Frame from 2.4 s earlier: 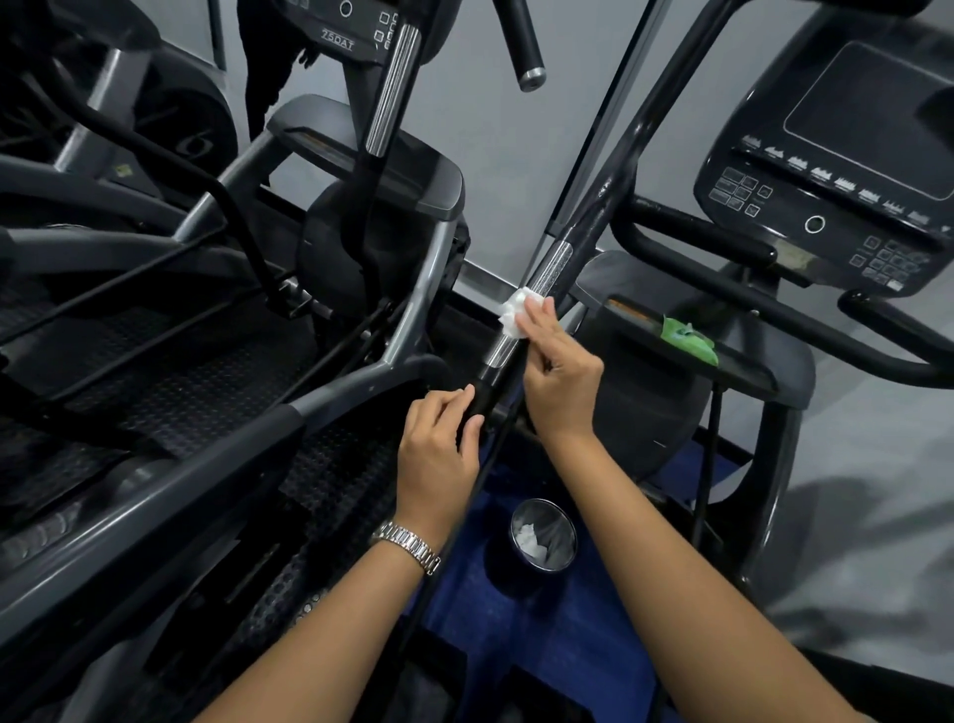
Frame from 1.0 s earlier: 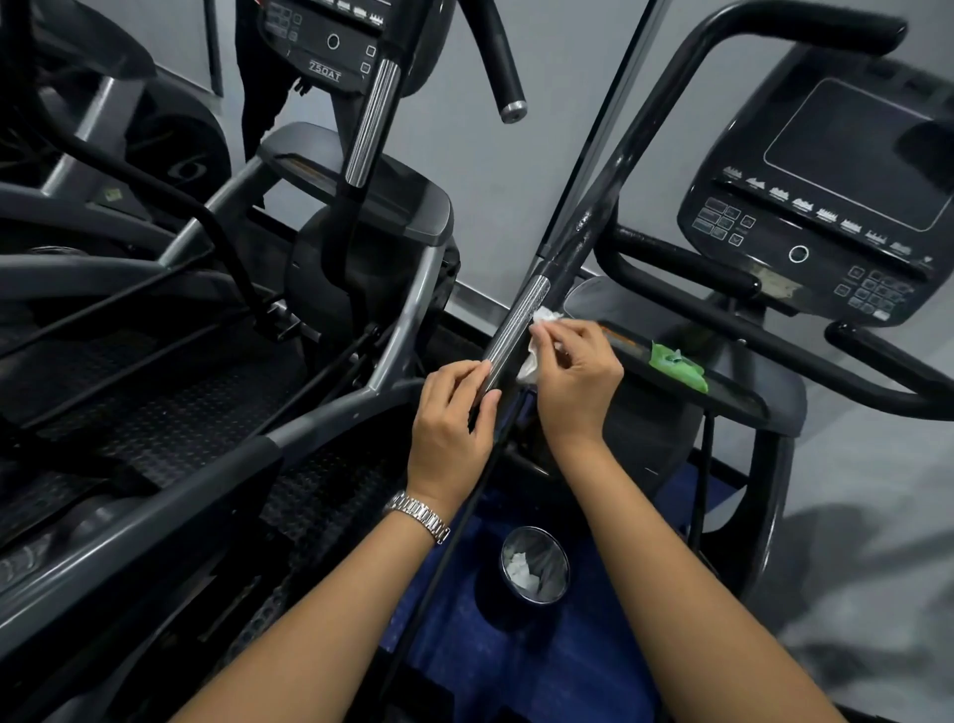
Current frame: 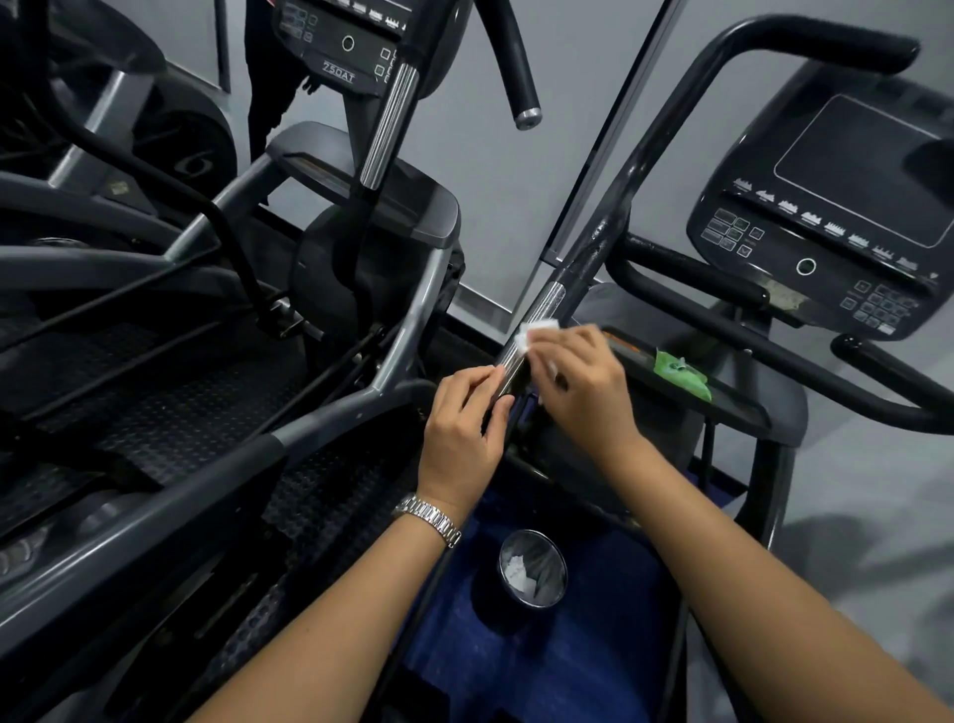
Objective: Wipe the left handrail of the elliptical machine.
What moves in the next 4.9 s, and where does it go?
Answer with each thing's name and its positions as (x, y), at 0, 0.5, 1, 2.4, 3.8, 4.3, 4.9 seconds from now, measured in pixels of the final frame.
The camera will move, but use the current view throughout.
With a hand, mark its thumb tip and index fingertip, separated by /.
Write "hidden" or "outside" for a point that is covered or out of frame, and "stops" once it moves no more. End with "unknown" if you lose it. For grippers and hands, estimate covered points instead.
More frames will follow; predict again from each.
white cleaning wipe: (538, 334) (530, 318) (531, 334) (556, 300) (590, 316) (575, 256) (575, 257)
left hand: (504, 395)/(498, 366) (499, 396)/(496, 366) (501, 399)/(497, 369) (504, 397)/(498, 367) (542, 349)/(525, 310) (559, 324)/(550, 289) (558, 327)/(552, 290)
right hand: (533, 351)/(530, 343) (521, 333)/(520, 333) (523, 350)/(522, 347) (551, 316)/(555, 294) (597, 320)/(596, 300) (590, 280)/(569, 268) (589, 278)/(568, 273)

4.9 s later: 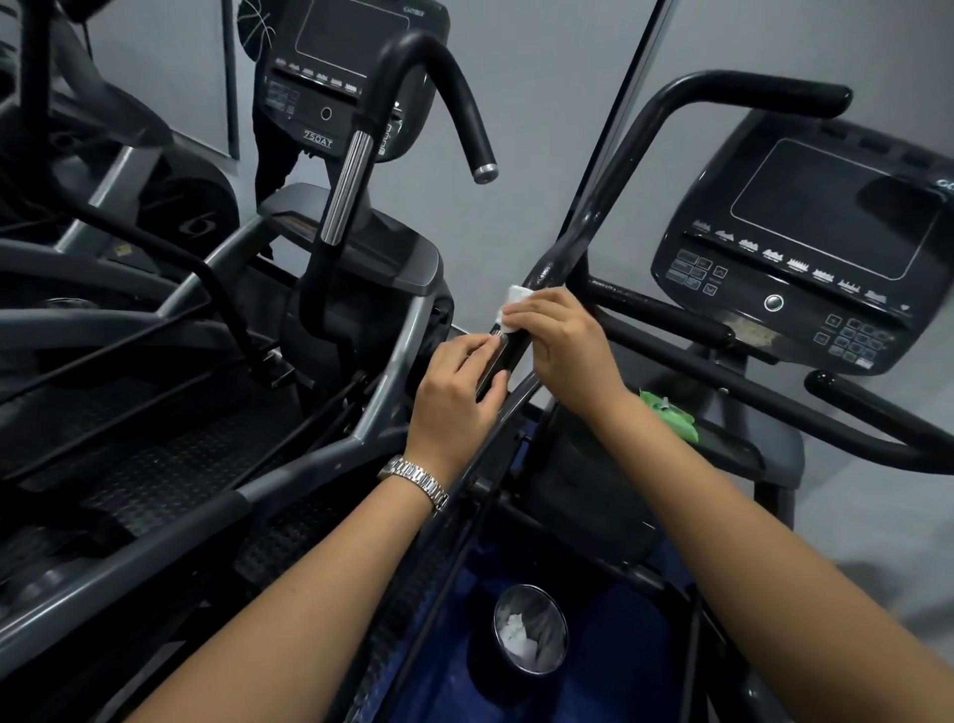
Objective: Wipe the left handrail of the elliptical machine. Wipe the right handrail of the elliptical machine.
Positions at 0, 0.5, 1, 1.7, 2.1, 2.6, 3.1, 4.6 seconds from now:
white cleaning wipe: (514, 303) (522, 288) (539, 286) (541, 292) (553, 274) (551, 266) (525, 297) (586, 246)
left hand: (501, 373)/(494, 336) (502, 370)/(494, 334) (501, 373)/(495, 337) (501, 371)/(495, 336) (501, 372)/(496, 336) (501, 371)/(497, 335) (501, 373)/(495, 336) (561, 305)/(516, 259)
right hand: (529, 323)/(509, 319) (526, 312)/(510, 306) (551, 300)/(532, 294) (543, 297)/(539, 282) (551, 286)/(548, 272) (558, 284)/(540, 267) (533, 318)/(519, 311) (603, 265)/(601, 246)

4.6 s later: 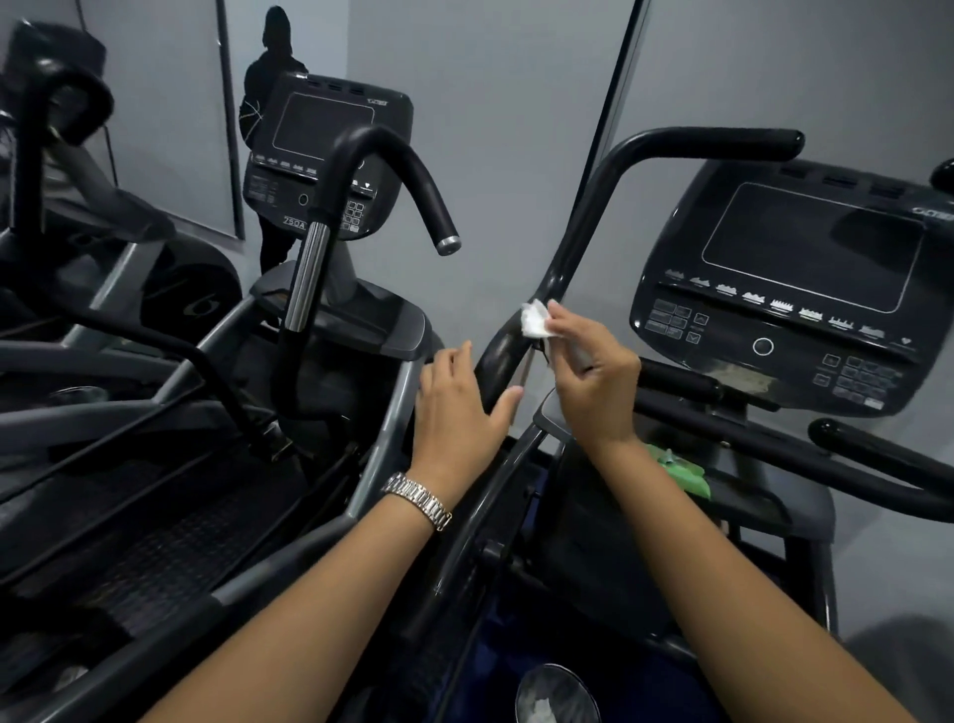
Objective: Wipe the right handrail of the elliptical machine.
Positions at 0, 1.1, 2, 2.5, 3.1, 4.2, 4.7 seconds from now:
white cleaning wipe: (537, 321) (518, 318) (513, 335) (522, 311) (521, 314) (533, 300) (538, 291)
left hand: (517, 385)/(467, 339) (504, 398)/(479, 369) (503, 405)/(478, 371) (506, 399)/(479, 365) (507, 396)/(480, 361) (528, 334)/(519, 321) (527, 333)/(518, 320)
right hand: (556, 338)/(552, 320) (541, 350)/(516, 317) (526, 367)/(512, 334) (537, 331)/(518, 309) (537, 341)/(520, 314) (553, 324)/(529, 302) (555, 305)/(532, 290)

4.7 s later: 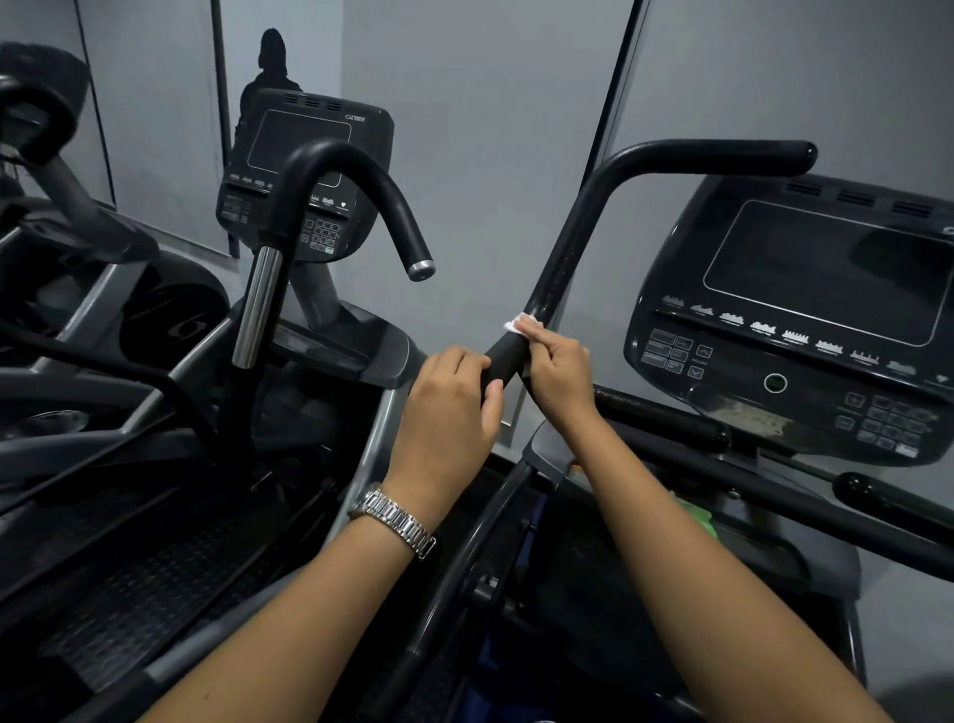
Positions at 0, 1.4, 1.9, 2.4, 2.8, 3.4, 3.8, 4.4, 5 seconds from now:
white cleaning wipe: (517, 325) (536, 298) (527, 307) (541, 296) (588, 359) (572, 380) (569, 377) (565, 384) (589, 382)
left hand: (497, 381)/(488, 364) (513, 337)/(507, 345) (515, 339)/(510, 346) (514, 339)/(508, 349) (510, 343)/(505, 354) (522, 346)/(526, 349) (519, 341)/(525, 344) (520, 342)/(525, 346) (518, 354)/(526, 361)
right hand: (537, 341)/(510, 324) (557, 332)/(526, 317) (542, 339)/(519, 315) (560, 333)/(532, 304) (613, 354)/(580, 341) (601, 406)/(562, 385) (594, 404)/(565, 370) (591, 423)/(559, 382) (594, 408)/(581, 392)

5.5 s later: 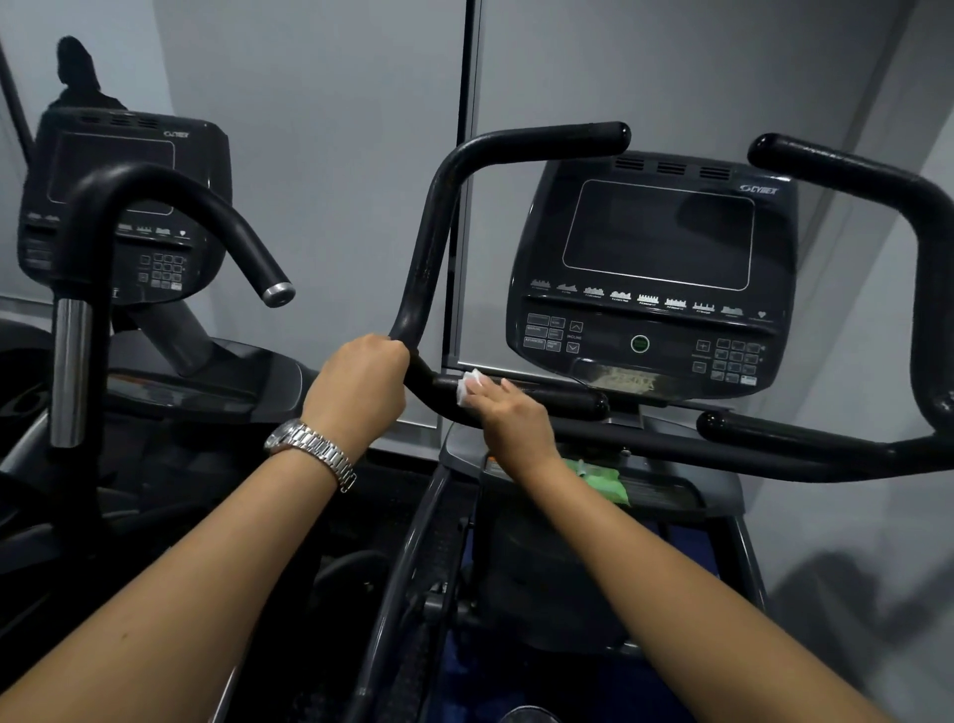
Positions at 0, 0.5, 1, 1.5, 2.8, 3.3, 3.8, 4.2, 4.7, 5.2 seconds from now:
white cleaning wipe: (470, 388) (488, 389) (499, 393) (505, 408) (542, 404) (542, 403) (574, 407) (582, 400) (568, 401) (495, 390)
left hand: (377, 367)/(391, 370) (473, 405)/(477, 406) (482, 388)/(469, 402) (480, 401)/(492, 393) (551, 390)/(542, 383) (547, 401)/(539, 393) (579, 404)/(571, 395) (571, 416)/(574, 397) (575, 413)/(561, 393) (493, 411)/(489, 391)
right hand: (492, 415)/(465, 399) (498, 421)/(497, 398) (499, 424)/(508, 390) (594, 412)/(594, 386) (599, 414)/(597, 393) (601, 413)/(598, 392) (599, 415)/(596, 396) stops

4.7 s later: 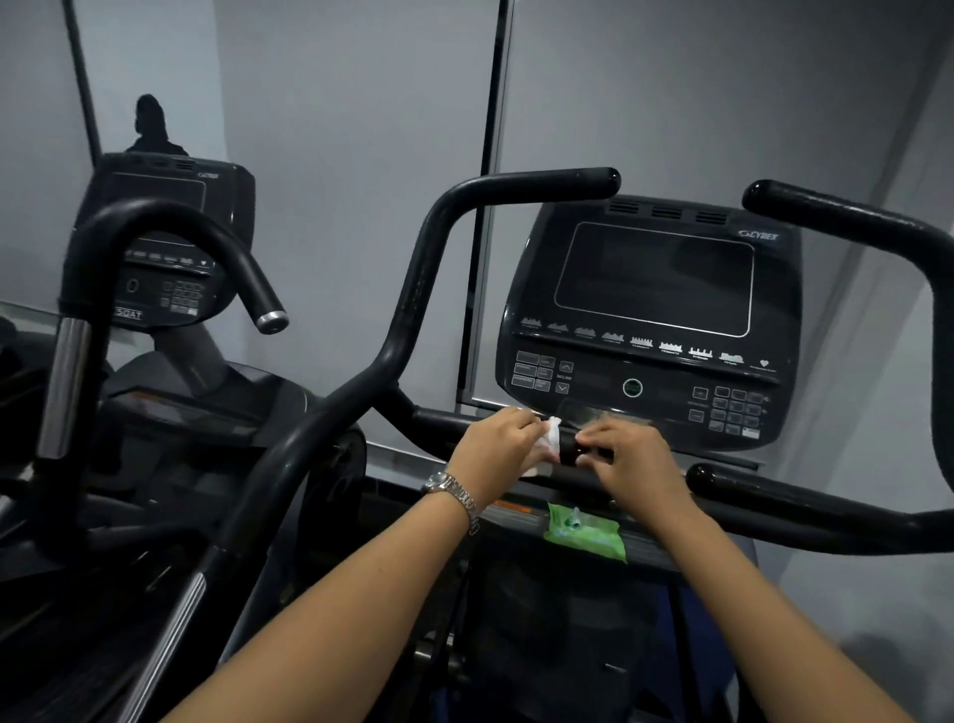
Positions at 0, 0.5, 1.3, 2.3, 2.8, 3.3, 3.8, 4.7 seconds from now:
white cleaning wipe: (546, 443) (472, 427) (491, 437) (482, 347) (399, 303) (390, 325) (406, 287) (394, 308)
left hand: (552, 456)/(539, 434) (469, 449)/(465, 428) (491, 419)/(488, 428) (397, 372)/(399, 349) (391, 374)/(397, 359) stops
right hand: (580, 465)/(577, 442) (581, 465)/(575, 444) (518, 442)/(504, 430) (497, 361)/(481, 344) (438, 316)/(402, 305) (443, 337)/(394, 325) (442, 299)/(407, 282) (427, 320)/(393, 299)

